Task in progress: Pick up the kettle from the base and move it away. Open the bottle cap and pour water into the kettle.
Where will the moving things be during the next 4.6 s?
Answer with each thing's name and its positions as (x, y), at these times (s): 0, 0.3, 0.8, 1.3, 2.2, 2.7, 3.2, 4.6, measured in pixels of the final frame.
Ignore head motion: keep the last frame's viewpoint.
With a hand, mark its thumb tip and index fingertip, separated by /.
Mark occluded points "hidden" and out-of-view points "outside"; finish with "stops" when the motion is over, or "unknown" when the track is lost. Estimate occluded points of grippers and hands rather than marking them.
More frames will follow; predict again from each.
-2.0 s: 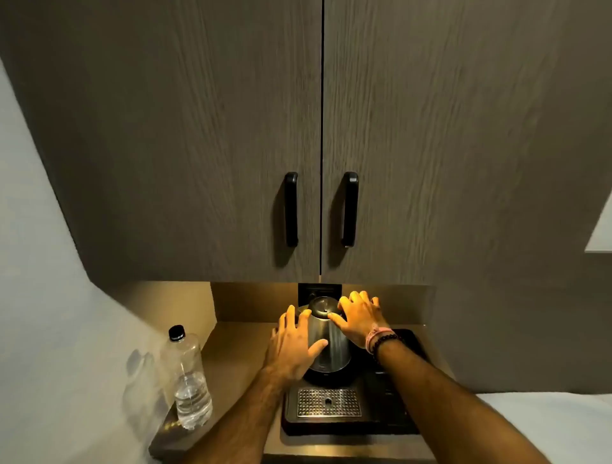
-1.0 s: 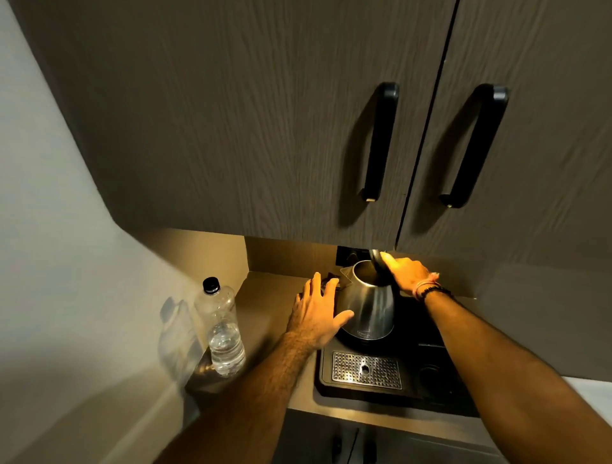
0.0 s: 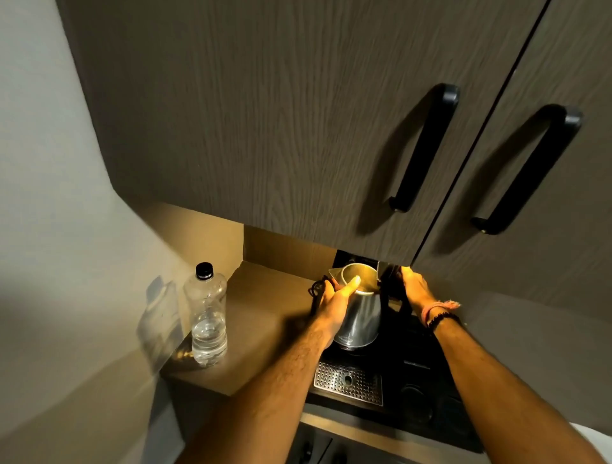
stainless steel electric kettle: (358, 309) (320, 301) (278, 315) (274, 318) stops
clear plastic water bottle: (208, 317) (208, 317) (208, 317) (208, 317) (208, 317) (208, 317) (212, 307) (217, 325)
black bottle cap: (205, 270) (205, 270) (205, 270) (205, 270) (246, 296) (253, 371) stops
left hand: (358, 274)/(336, 275) (318, 270)/(295, 272) (278, 291)/(261, 295) (248, 293)/(249, 287) (255, 300)/(245, 284) (265, 376)/(249, 371) (240, 312)/(203, 298) (229, 339)/(216, 302)
right hand: (395, 271)/(388, 282) (358, 257)/(349, 265) (305, 258)/(294, 282) (305, 259)/(299, 271) (301, 263)/(302, 276) (300, 264)/(294, 276) (304, 277)/(312, 254) (303, 274)/(319, 258)

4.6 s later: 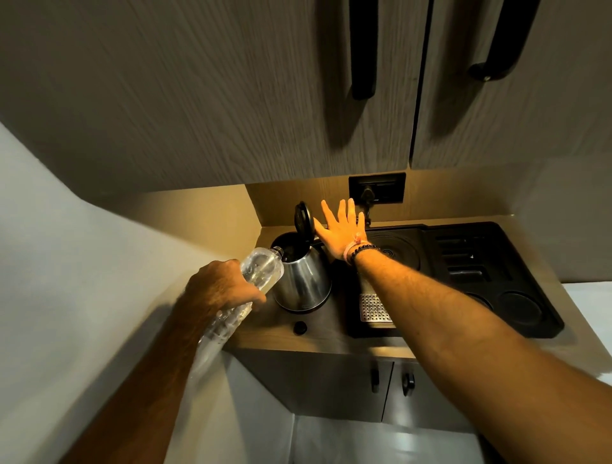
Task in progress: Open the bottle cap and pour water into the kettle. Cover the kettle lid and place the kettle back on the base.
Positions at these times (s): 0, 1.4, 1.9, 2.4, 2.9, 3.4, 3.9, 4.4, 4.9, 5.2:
stainless steel electric kettle: (301, 276) (301, 276) (301, 276) (301, 276) (301, 276) (301, 276) (298, 275) (305, 275) (306, 273) (309, 265)
clear plastic water bottle: (239, 298) (244, 284) stops
black bottle cap: (300, 328) (300, 328) (300, 328) (267, 292) (220, 242) stops
left hand: (259, 307)/(237, 277) (267, 276)/(229, 268) (289, 305)/(278, 311) (301, 314)/(295, 308) (232, 233)/(222, 228) (226, 240)/(219, 227) (258, 225)/(254, 204) (319, 250)/(274, 232) (313, 245)/(273, 232) (307, 232)/(267, 224)
right hand: (314, 223)/(327, 202) (317, 239)/(320, 208) (310, 237)/(322, 208) (308, 234)/(324, 210) (308, 233)/(325, 211) (309, 239)/(324, 212) (287, 235)/(305, 219) (319, 224)/(328, 214) (316, 247)/(315, 236) (319, 240)/(321, 229)

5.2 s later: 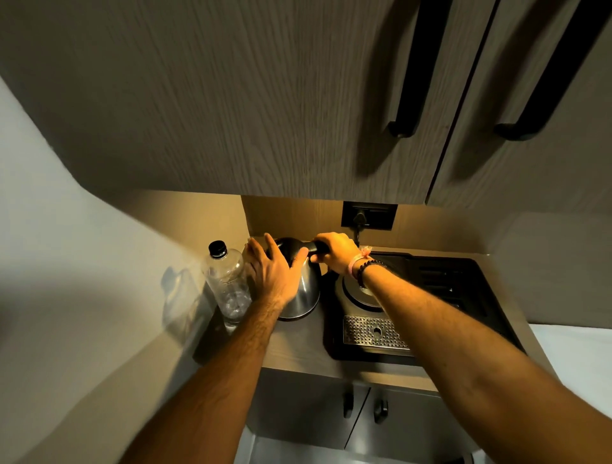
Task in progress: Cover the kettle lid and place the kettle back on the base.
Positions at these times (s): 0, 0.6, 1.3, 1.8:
stainless steel electric kettle: (300, 281) (369, 258) (385, 263) (386, 264)
left hand: (302, 249)/(263, 235) (364, 228)/(324, 221) (384, 232)/(347, 224) (380, 238)/(337, 225)
right hand: (312, 257)/(315, 247) (392, 240)/(391, 230) (413, 244)/(411, 233) (422, 262)/(438, 232)

